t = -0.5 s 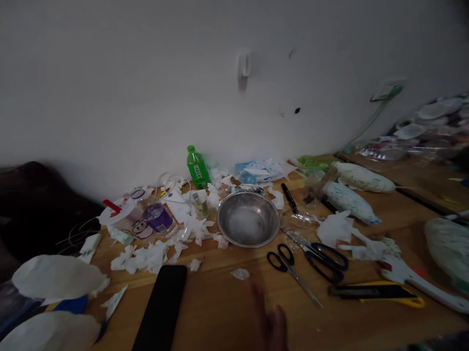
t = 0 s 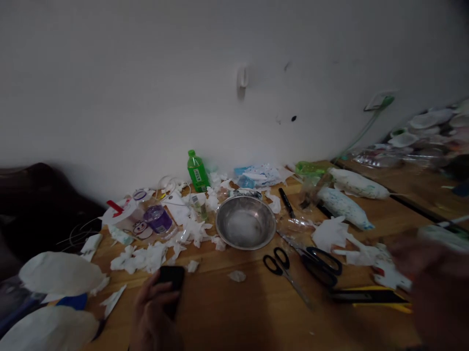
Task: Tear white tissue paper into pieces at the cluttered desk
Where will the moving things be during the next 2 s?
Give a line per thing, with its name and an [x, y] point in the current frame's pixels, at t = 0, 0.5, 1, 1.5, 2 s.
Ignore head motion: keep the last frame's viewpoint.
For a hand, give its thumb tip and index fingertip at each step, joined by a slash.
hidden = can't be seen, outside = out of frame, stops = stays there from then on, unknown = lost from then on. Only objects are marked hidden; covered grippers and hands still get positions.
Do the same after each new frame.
left hand: [159, 292]/[166, 267] [217, 295]/[221, 289] [213, 321]/[226, 305] [211, 305]/[209, 278] [225, 292]/[221, 272]

